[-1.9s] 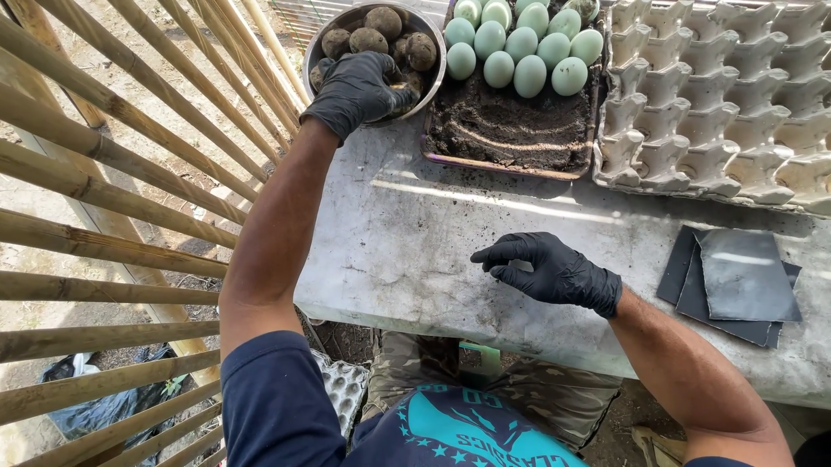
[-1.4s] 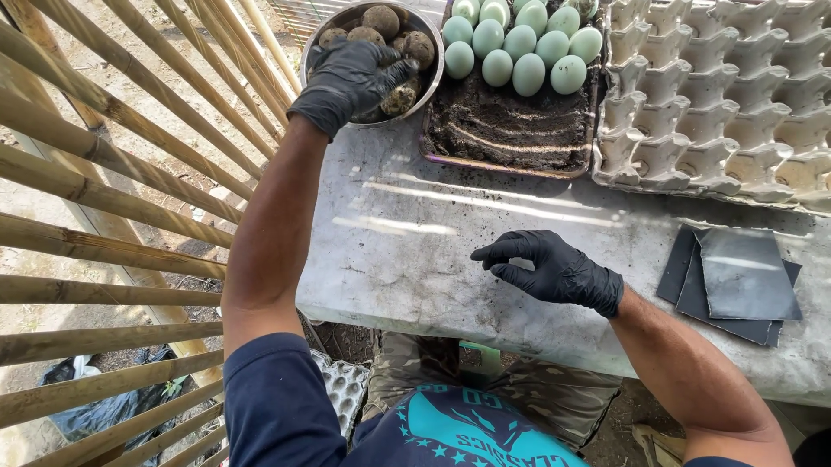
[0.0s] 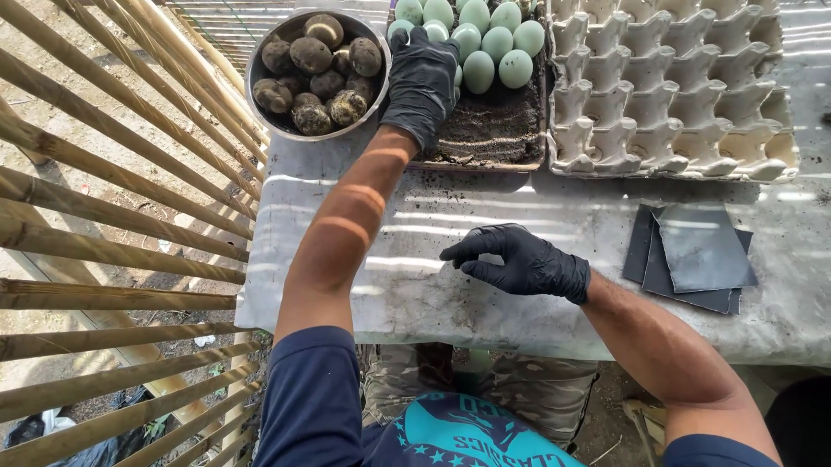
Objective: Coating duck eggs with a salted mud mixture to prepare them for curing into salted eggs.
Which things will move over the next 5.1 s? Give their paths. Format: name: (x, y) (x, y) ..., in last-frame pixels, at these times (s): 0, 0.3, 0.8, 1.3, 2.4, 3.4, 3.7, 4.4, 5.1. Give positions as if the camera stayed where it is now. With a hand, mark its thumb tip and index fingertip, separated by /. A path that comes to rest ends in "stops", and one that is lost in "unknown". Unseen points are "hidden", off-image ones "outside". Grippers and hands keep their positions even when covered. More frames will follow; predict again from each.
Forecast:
pale green duck egg: (454, 74) (452, 61) (459, 130) (459, 146) (470, 121) (463, 127) (463, 117) (467, 126) (494, 137)
left hand: (455, 74)/(451, 55) (460, 80)/(443, 44) (456, 143)/(467, 108) (455, 164)/(461, 131) (449, 120)/(474, 103) (475, 134)/(456, 119) (469, 122)/(454, 101) (473, 102)/(449, 109) (494, 128)/(501, 123)
right hand: (458, 266)/(448, 261) (461, 271)/(443, 258) (458, 268)/(441, 258) (456, 270)/(445, 266) (459, 267)/(438, 259) (467, 272)/(450, 263) (473, 256)/(458, 249) stops

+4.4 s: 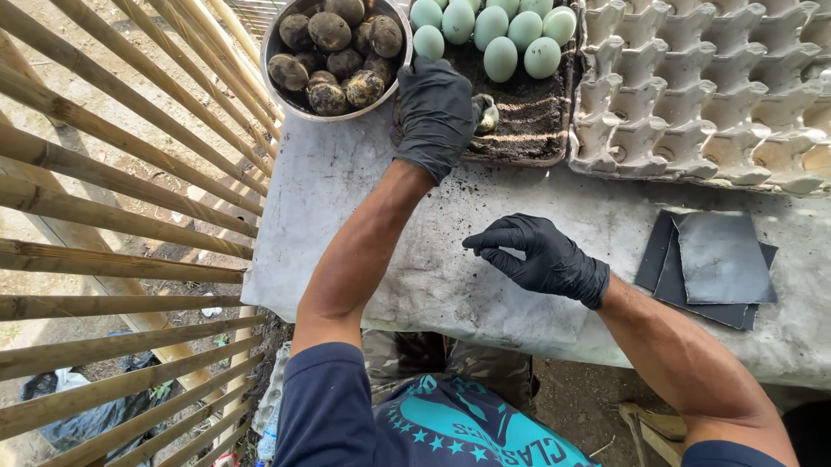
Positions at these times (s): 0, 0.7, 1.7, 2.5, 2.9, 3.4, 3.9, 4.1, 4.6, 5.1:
pale green duck egg: (484, 117) (512, 130) (524, 138) (486, 106) (489, 120) (531, 112) (494, 114) (495, 112) (467, 107) (452, 104)
left hand: (493, 92)/(467, 98) (512, 121)/(520, 115) (519, 136)/(522, 117) (488, 106)/(498, 105) (456, 118)/(478, 105) (524, 83)/(526, 89) (478, 114)/(488, 95) (496, 105)/(513, 93) (454, 99)/(468, 99) (430, 64)/(424, 84)

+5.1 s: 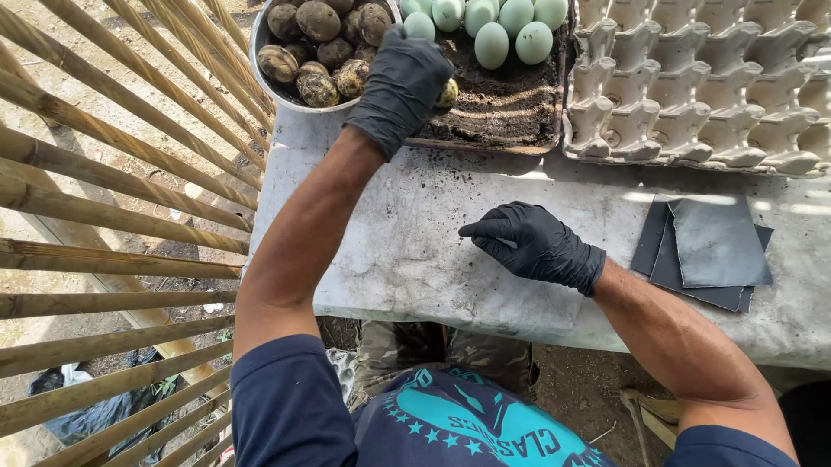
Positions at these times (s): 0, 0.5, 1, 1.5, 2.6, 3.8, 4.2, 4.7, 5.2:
pale green duck egg: (444, 92) (451, 91) (478, 100) (488, 107) (516, 139) (464, 97) (464, 97) (464, 97) (471, 96)
left hand: (420, 51)/(414, 72) (437, 84)/(428, 78) (415, 52)/(422, 42) (460, 86)/(471, 91) (521, 136)/(515, 113) (432, 60)/(434, 74) (403, 119)/(417, 121) (422, 114)/(433, 117) (458, 73)/(482, 72)

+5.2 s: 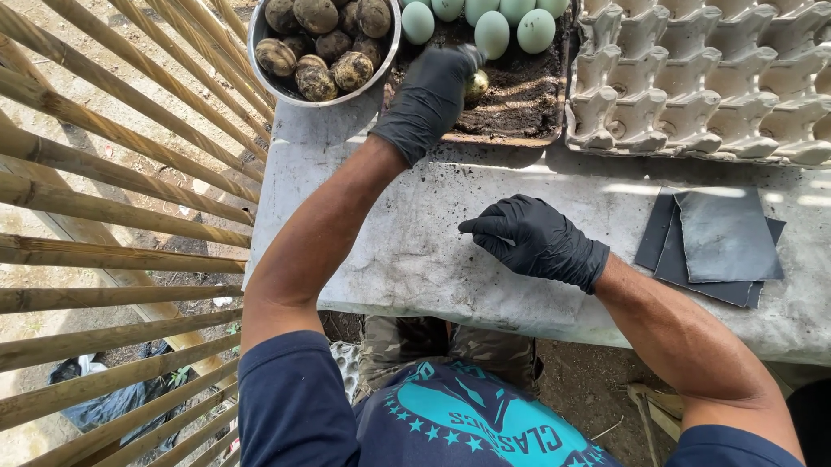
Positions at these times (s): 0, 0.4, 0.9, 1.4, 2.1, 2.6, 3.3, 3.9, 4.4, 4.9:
pale green duck egg: (474, 86) (471, 90) (477, 94) (474, 93) (472, 97) (473, 101) (478, 101) (471, 95) (477, 99) (477, 114)
left hand: (460, 62)/(484, 60) (443, 89)/(463, 83) (440, 85)/(490, 45) (452, 98)/(454, 110) (455, 77)/(467, 87) (466, 91)/(463, 104) (458, 82)/(478, 84) (467, 74)/(462, 72) (465, 93)/(464, 90) (493, 98)/(481, 96)

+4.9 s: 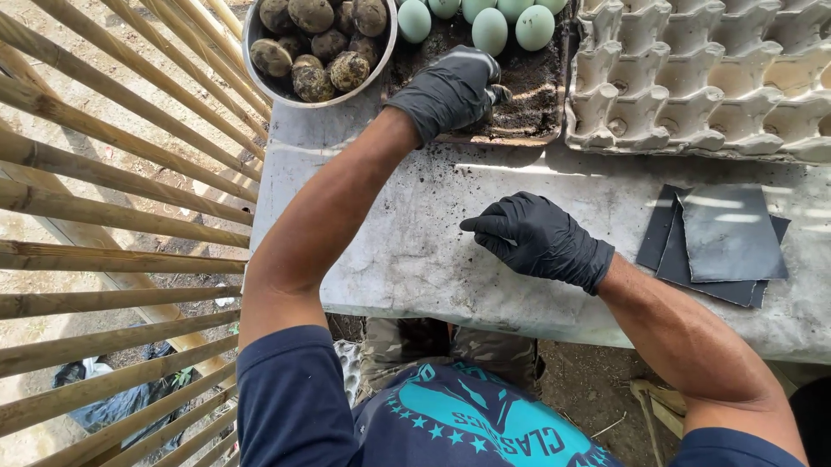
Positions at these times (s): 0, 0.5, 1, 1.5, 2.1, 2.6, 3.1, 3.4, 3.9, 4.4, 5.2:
pale green duck egg: (478, 112) (478, 111) (499, 72) hidden hidden (447, 82) (461, 100) (501, 110) (511, 107) (506, 100) (498, 89)
left hand: (494, 95)/(481, 93) (476, 125)/(485, 102) (504, 71)/(500, 52) (488, 73)/(501, 71) (467, 103)/(459, 101) (422, 69)/(422, 66) (430, 93)/(436, 89) (513, 86)/(502, 108) (504, 101)/(501, 84) (500, 98)/(523, 90) (458, 60)/(491, 51)

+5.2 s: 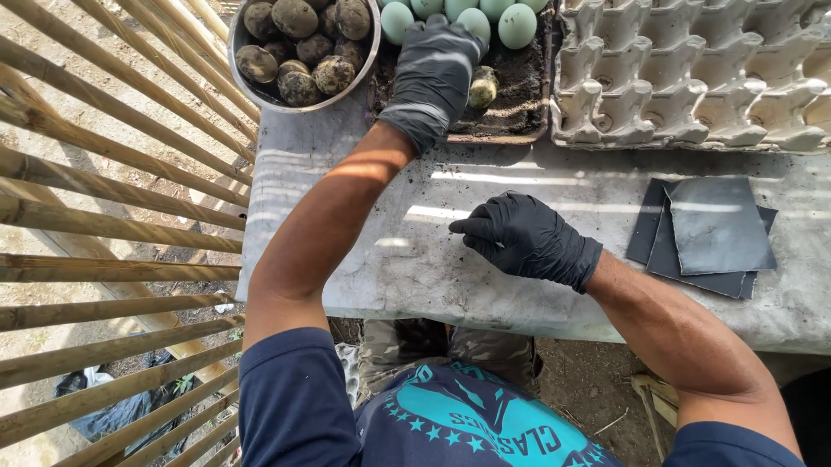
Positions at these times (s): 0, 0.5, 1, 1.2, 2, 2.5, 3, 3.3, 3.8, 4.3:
pale green duck egg: (482, 90) (446, 78) (439, 95) (424, 95) (460, 107) (475, 107) (481, 95) (484, 88) (490, 105) (506, 105)
left hand: (440, 62)/(473, 52) (477, 117)/(425, 96) (441, 87)/(441, 83) (426, 97)/(421, 84) (446, 81)/(436, 72) (487, 120)/(460, 90) (468, 66)/(486, 41) (468, 50)/(475, 37) (502, 80)/(493, 62) (506, 95)/(515, 81)

